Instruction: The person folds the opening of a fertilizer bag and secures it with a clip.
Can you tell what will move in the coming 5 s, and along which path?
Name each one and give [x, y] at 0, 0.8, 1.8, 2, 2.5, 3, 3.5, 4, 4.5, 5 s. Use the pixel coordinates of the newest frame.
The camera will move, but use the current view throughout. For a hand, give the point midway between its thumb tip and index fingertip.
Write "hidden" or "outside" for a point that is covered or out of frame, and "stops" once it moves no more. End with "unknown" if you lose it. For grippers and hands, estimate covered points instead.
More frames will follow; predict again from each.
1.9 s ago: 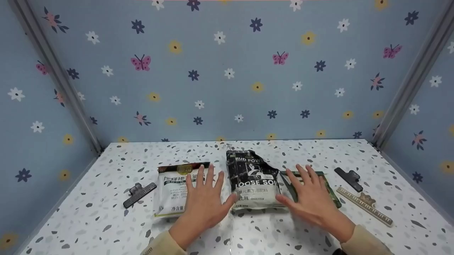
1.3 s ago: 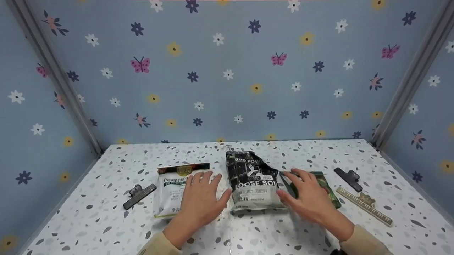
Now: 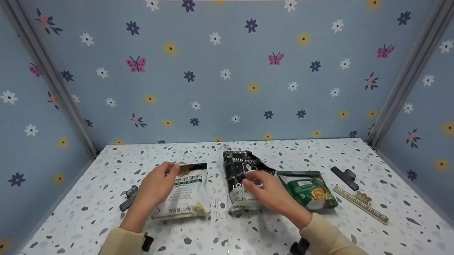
white fertilizer bag with green band: [181, 191] [181, 191] [183, 192] [182, 191] [183, 193] [183, 193] [183, 193] [181, 188] [180, 180] [181, 181]
left hand: [173, 161] [159, 168] [158, 167] [157, 166] [153, 162] [154, 157] [154, 152] [151, 146] [148, 141] [144, 146]
right hand: [238, 175] [211, 175] [200, 176] [201, 176] [202, 179] [202, 178] [202, 175] [199, 174] [199, 167] [199, 167]

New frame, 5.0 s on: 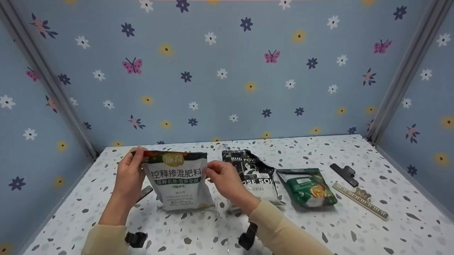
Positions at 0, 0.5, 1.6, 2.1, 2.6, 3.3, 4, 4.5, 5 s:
white fertilizer bag with green band: [178, 181] [180, 183] [179, 185] [176, 190] [176, 191] [177, 187] stops
left hand: [142, 147] [147, 152] [149, 152] [149, 152] [147, 154] [147, 156] stops
right hand: [197, 167] [198, 165] [175, 151] [155, 157] [161, 158] [175, 160] [182, 159] [187, 160] [191, 160]

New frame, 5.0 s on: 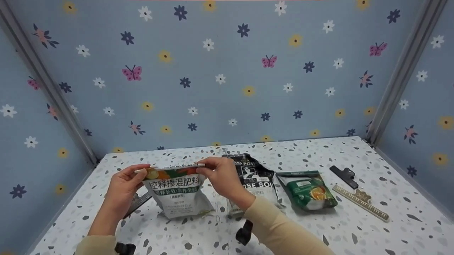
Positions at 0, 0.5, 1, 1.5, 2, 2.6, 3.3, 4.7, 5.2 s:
black bag clip: [138, 203] [138, 203] [138, 203] [138, 203] [136, 204] [136, 202] [131, 190] [158, 159] [168, 168]
left hand: [146, 165] [136, 163] [129, 170] [128, 189] [129, 196] [130, 191] [124, 175] [151, 151] [162, 162]

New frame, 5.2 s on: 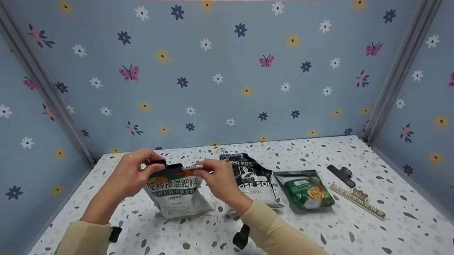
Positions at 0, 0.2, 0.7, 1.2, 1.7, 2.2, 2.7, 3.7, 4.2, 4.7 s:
white fertilizer bag with green band: [175, 192] [175, 192] [176, 192] [176, 192] [175, 191] [177, 186] [180, 184] [177, 190] stops
black bag clip: [165, 169] [166, 171] [167, 171] [167, 169] [165, 166] [168, 160] [174, 153] [176, 159] [177, 166] [177, 167]
left hand: [159, 162] [162, 164] [164, 164] [156, 163] [156, 179] [162, 180] [161, 177] [153, 179] stops
right hand: [188, 166] [187, 166] [187, 166] [188, 165] [190, 169] [189, 176] [190, 179] [189, 183] [186, 187] [187, 189]

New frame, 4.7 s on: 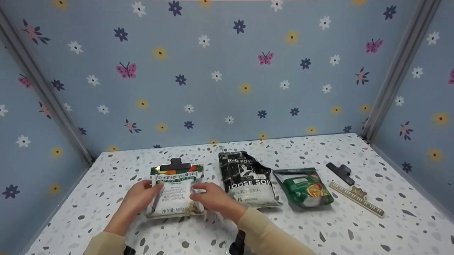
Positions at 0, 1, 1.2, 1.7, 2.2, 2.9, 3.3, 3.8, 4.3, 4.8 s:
left hand: [152, 179] [204, 163] [212, 162] [216, 163] [219, 163] [216, 157] [218, 151] [217, 146] stops
right hand: [186, 187] [237, 168] [251, 165] [261, 163] [261, 162] [261, 159] [263, 158] [266, 159] [268, 161] [270, 161]

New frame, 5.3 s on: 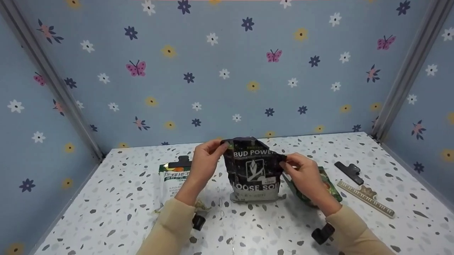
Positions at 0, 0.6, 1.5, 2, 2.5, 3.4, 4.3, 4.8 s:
left hand: [224, 142] [229, 140] [242, 140] [249, 142] stops
right hand: [274, 159] [271, 154] [253, 146] [253, 147] [259, 154] [273, 164] [330, 150] [348, 162]

